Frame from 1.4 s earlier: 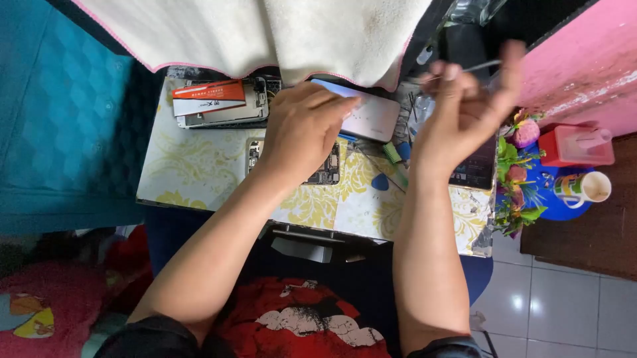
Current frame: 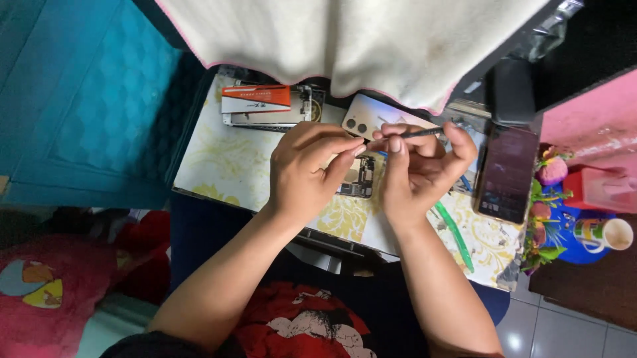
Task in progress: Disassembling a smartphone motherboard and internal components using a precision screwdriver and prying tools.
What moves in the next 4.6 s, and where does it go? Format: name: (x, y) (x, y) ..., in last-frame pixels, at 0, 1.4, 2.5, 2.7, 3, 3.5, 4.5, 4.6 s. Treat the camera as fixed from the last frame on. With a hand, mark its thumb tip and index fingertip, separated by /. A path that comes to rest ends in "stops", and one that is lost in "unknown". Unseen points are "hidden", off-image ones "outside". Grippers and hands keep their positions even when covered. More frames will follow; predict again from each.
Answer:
black precision screwdriver: (410, 134) (393, 138) (387, 136) (387, 136) (378, 137) (346, 146) (308, 159) (307, 159)
left hand: (354, 145)/(362, 142) (346, 139)/(349, 140) (347, 140)/(351, 131) (347, 153)/(341, 126) (307, 199)/(297, 175) (316, 208)/(307, 176) (327, 218)/(307, 177) (327, 218)/(307, 177)
right hand: (394, 140)/(445, 124) (376, 142)/(420, 132) (371, 140)/(415, 129) (374, 139)/(417, 128) (369, 141)/(409, 130) (337, 154)/(365, 135) (310, 171)/(314, 152) (309, 171)/(314, 153)

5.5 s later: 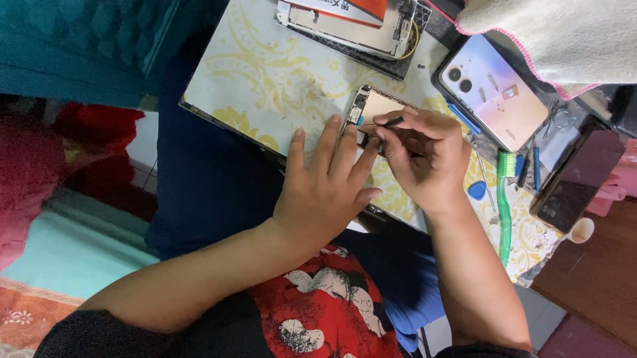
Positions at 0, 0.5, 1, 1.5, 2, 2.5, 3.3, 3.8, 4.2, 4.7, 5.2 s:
black precision screwdriver: (390, 123) (381, 129) (374, 134) (375, 138) hidden hidden hidden hidden hidden hidden hidden
left hand: (378, 190)/(377, 138) (377, 190)/(378, 137) (379, 190)/(379, 139) (376, 191)/(375, 144) (375, 191)/(369, 142) (375, 196)/(370, 140) (383, 196)/(375, 145) (379, 193)/(373, 146) (356, 198)/(365, 158) (351, 156)/(354, 97) (349, 150)/(353, 91)
right hand: (386, 133)/(409, 117) (393, 133)/(404, 128) (386, 137)/(399, 134) (376, 136)/(404, 138) (391, 140)/(401, 141) (407, 138)/(415, 140) (389, 138)/(409, 142) (378, 129)/(403, 133) (383, 135)/(407, 127) (379, 137)/(409, 129) (376, 130)/(417, 145)

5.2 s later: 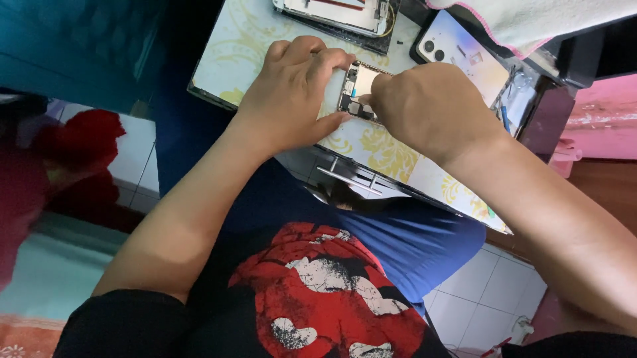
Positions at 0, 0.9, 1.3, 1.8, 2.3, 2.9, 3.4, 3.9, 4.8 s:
opened gold smartphone chassis: (363, 92) (361, 94) (384, 103) (406, 103) (440, 104) (443, 127) (441, 134) (429, 143) (449, 170)
black precision screwdriver: hidden hidden hidden (435, 114) (490, 161) (497, 205) (491, 231) (443, 249) (454, 269)
left hand: (345, 119)/(345, 61) (343, 119)/(346, 65) (350, 121)/(370, 54) (362, 121)/(388, 62) (404, 123)/(393, 68) (402, 146)/(392, 94) (387, 144)/(388, 95) (401, 145)/(400, 98) (434, 169)/(432, 148)
right hand: (367, 98)/(404, 107) (389, 100)/(393, 100) (413, 80)/(439, 95) (394, 131)/(443, 111) (426, 140)/(493, 152) (427, 157)/(501, 182) (432, 158)/(550, 205) (412, 157)/(467, 209) (456, 182)/(478, 229)

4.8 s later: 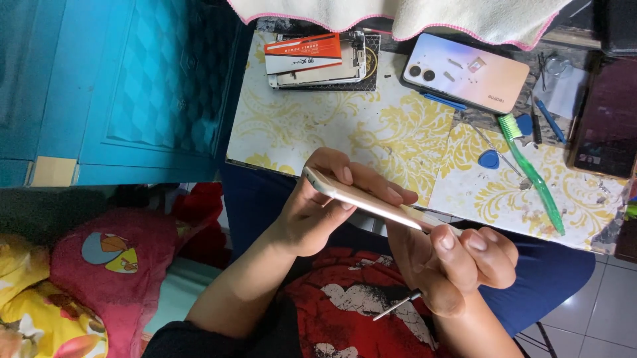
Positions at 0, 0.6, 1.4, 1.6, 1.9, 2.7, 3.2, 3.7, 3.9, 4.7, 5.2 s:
opened gold smartphone chassis: (370, 201) (370, 187) (367, 176) (368, 176) (361, 187) (361, 180) (353, 182) (363, 167) (363, 164) (351, 156) (348, 147)
black precision screwdriver: (408, 299) (409, 285) (395, 270) (398, 268) (387, 274) (392, 273) (384, 274) (408, 238) (414, 231) (385, 183) (358, 175)
left hand: (345, 204)/(350, 184) (337, 186)/(346, 173) (345, 174)/(358, 170) (345, 175)/(359, 169) (339, 186)/(351, 173) (345, 192)/(352, 175) (343, 185)/(350, 168) (342, 179)/(337, 155) (343, 179)/(334, 149) (334, 168)/(338, 154) (331, 166)/(338, 160)
right hand: (404, 209)/(437, 255) (381, 188)/(439, 233) (387, 179)/(437, 210) (388, 178)/(439, 208) (397, 196)/(417, 223) (382, 185)/(435, 211) (374, 192)/(417, 213) (359, 193)/(408, 190) (358, 202)/(417, 217) (392, 190)/(389, 180) (370, 176)/(363, 171)

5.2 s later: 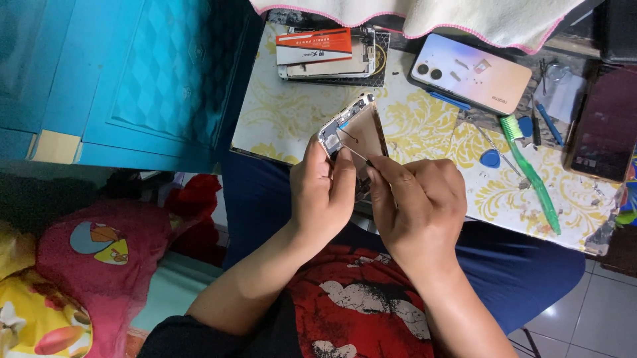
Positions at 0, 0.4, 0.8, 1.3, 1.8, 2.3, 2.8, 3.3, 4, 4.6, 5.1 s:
opened gold smartphone chassis: (358, 137) (356, 139) (351, 140) (347, 142) (348, 141) (352, 137) (360, 141) (356, 141) (342, 140) (336, 138) (341, 134)
black precision screwdriver: (369, 162) (367, 164) (359, 162) (354, 162) (355, 165) (357, 165) (361, 166) (355, 164) (344, 164) stops
left hand: (341, 156)/(347, 150) (341, 157)/(346, 151) (342, 156)/(340, 150) (337, 158)/(330, 136) (336, 160)/(332, 132) (338, 157)/(340, 127) (348, 165)/(344, 135) (345, 162)/(344, 132) (331, 157)/(325, 135) (325, 156)/(320, 134) (333, 154)/(324, 128)
right hand: (381, 164)/(375, 159) (378, 167)/(372, 160) (361, 169)/(369, 156) (354, 170)/(367, 160) (362, 170)/(372, 169) (361, 177)/(366, 181) (380, 187)/(373, 167) (366, 180)/(369, 170) (369, 175)/(356, 164) (347, 168)/(371, 176) (369, 171)/(372, 178)

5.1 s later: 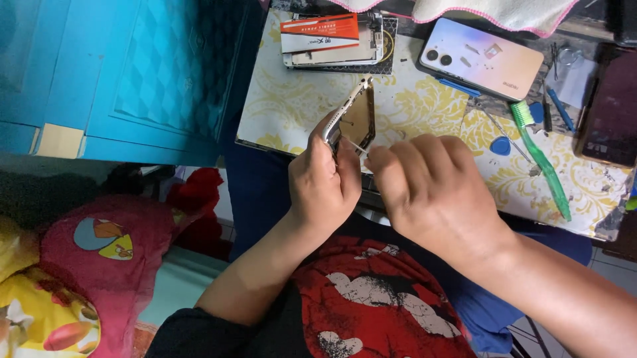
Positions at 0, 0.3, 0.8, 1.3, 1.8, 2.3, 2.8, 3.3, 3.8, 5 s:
opened gold smartphone chassis: (353, 121) (355, 123) (355, 119) (358, 103) (349, 88) (336, 87) (335, 87) (348, 85) (355, 87) (348, 93)
left hand: (345, 142)/(336, 115) (345, 143)/(337, 119) (350, 141)/(335, 119) (349, 128)/(342, 105) (336, 118)/(340, 98) (323, 116)/(327, 103) (326, 113)/(328, 103) (338, 116)/(339, 99) (343, 122)/(340, 97) (344, 123)/(335, 94)
right hand: (384, 158)/(387, 165) (367, 159)/(387, 168) (361, 149)/(370, 158) (379, 141)/(376, 139) (374, 116)/(381, 130) (357, 112)/(369, 128) (356, 112)/(370, 138) (364, 115)/(373, 134) (370, 124)/(375, 129) (359, 127)/(372, 134)

